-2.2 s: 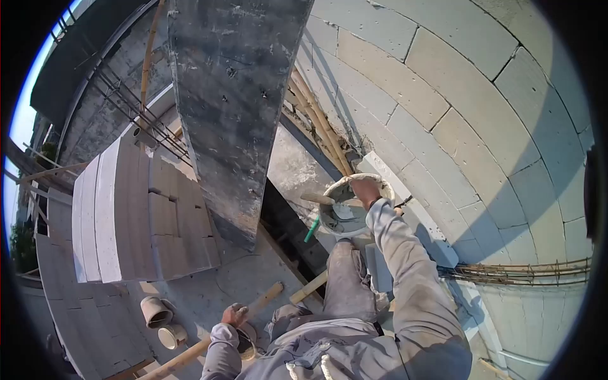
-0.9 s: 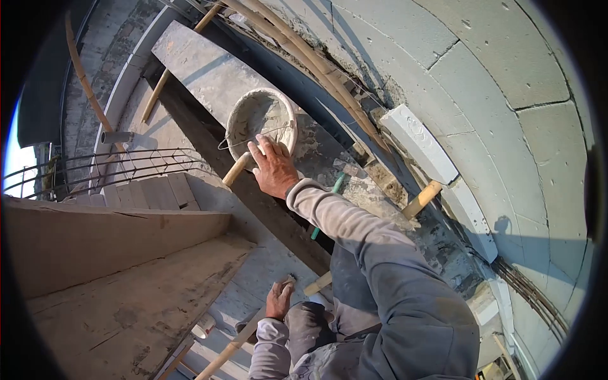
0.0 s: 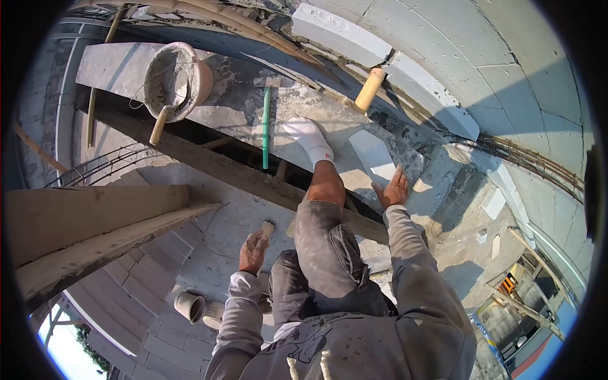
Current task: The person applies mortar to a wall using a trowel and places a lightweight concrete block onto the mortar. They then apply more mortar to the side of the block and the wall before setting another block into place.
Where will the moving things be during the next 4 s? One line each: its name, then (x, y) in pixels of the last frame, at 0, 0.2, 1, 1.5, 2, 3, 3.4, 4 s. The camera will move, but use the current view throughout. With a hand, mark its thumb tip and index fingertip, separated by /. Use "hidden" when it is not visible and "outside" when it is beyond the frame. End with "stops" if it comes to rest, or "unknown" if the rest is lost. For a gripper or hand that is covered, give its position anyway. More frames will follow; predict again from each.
trowel with wooden handle: (170, 108) (170, 108) (170, 108) (170, 108) (170, 108) (172, 107) (187, 115) (208, 70)
short white concrete block: (373, 158) (373, 154) (228, 107) (214, 107) (212, 91) (206, 94) stops
left hand: (263, 238)/(259, 231) (256, 247)/(253, 240) (253, 197)/(250, 192) (227, 181)/(226, 179) (155, 122)/(140, 122) (162, 115)/(167, 124) (189, 126)/(200, 115) (224, 114)/(198, 97)
right hand: (376, 185)/(402, 166) (381, 176)/(398, 162) (243, 108)/(215, 100) (223, 107)/(199, 100) (238, 90)/(229, 75) (253, 75)/(248, 66) (187, 114)/(201, 115) (217, 60)/(212, 56)

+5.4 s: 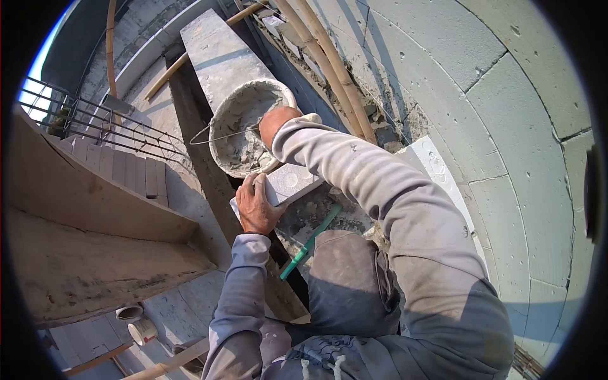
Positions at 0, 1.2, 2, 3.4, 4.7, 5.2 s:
trowel with wooden handle: (260, 138) (248, 148) (245, 140) (387, 169) stops
right hand: (274, 133)/(277, 131) (269, 137)/(268, 135) (254, 152)/(263, 154) (379, 179)/(382, 184) (378, 163)/(374, 171) (379, 166)/(376, 173)

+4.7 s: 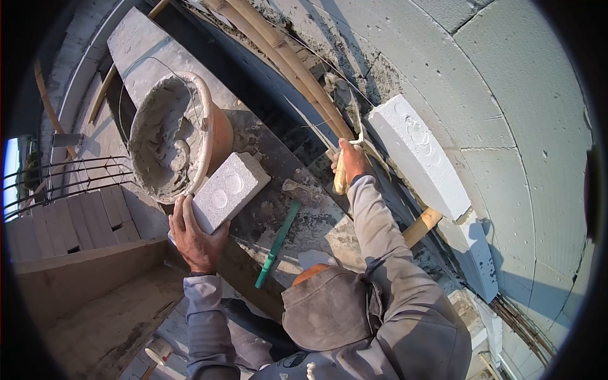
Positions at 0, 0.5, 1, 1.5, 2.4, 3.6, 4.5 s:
trowel with wooden handle: (354, 144) (353, 143) (353, 146) (349, 143) (187, 145) (170, 147) (383, 64)
right hand: (339, 138)/(336, 147) (341, 141)/(339, 150) (342, 144)/(338, 154) (339, 145)/(336, 154) (215, 118)/(215, 111) (195, 160)/(213, 155) (383, 41)/(385, 41)

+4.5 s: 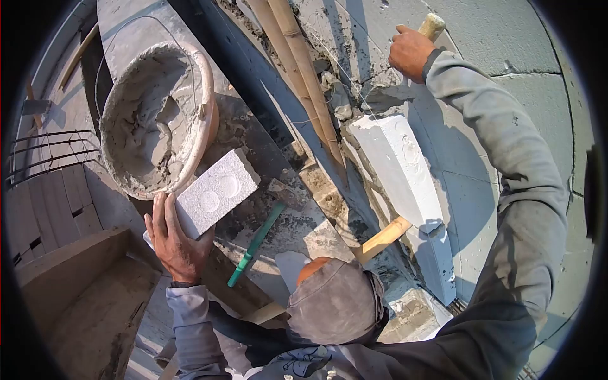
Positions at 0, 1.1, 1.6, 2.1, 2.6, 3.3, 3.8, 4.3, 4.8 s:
trowel with wooden handle: (399, 84) (408, 82) (380, 106) (433, 103) (401, 106) (461, 138) (382, 106) (173, 148) (173, 148)
right hand: (407, 62)/(407, 62) (440, 87)/(442, 81) (397, 118)/(405, 108) (451, 124)/(468, 126) (407, 116)/(428, 121) (462, 167)/(474, 174) (404, 182)/(412, 170) (312, 186)/(325, 166) (396, 208)/(416, 196)

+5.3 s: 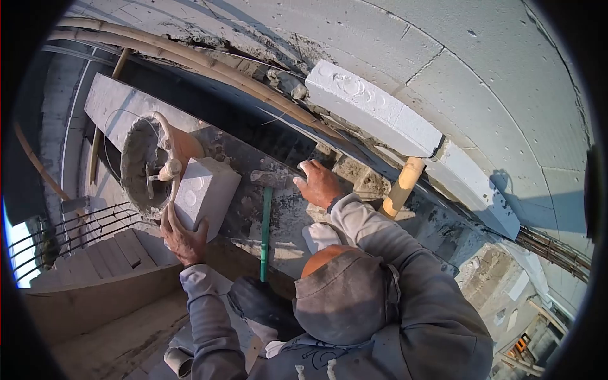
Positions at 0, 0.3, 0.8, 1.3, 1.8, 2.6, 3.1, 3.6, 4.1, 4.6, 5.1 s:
left hand: (203, 222)/(169, 203) (206, 219)/(170, 202) (252, 86)/(247, 88) (256, 66)/(260, 68) (239, 59)/(242, 64) (250, 76)/(246, 69) (250, 67)/(247, 71) (232, 79)/(229, 84) (212, 75)/(217, 74) (203, 82)/(200, 80) (289, 69)/(291, 76)
right hand: (298, 180)/(303, 167) (358, 155)/(362, 156) (347, 163)/(350, 163) (345, 165)/(349, 166) (340, 173)/(344, 174) (340, 180)/(345, 178) (342, 184)/(347, 185) (340, 185)/(345, 184) (346, 186)/(350, 185) (352, 184)/(356, 184) (363, 172)/(367, 172)

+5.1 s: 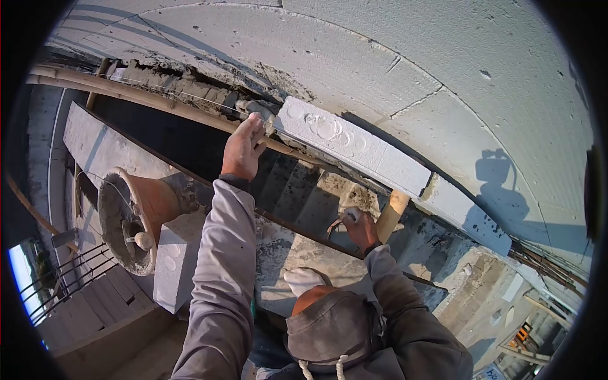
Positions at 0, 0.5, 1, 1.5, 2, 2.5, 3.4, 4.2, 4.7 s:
left hand: (252, 115)/(257, 116) (257, 140)/(269, 144) (260, 123)/(267, 125) (299, 125)/(287, 126) (298, 125)/(280, 130) (297, 122)/(286, 128) stops
right hand: (344, 216)/(348, 213) (343, 226)/(346, 222) (349, 227)/(351, 226) (338, 215)/(342, 217) (336, 191)/(343, 192) (342, 188)/(344, 190) (353, 201)/(361, 201) (352, 203)/(356, 203) (345, 197)/(353, 200)

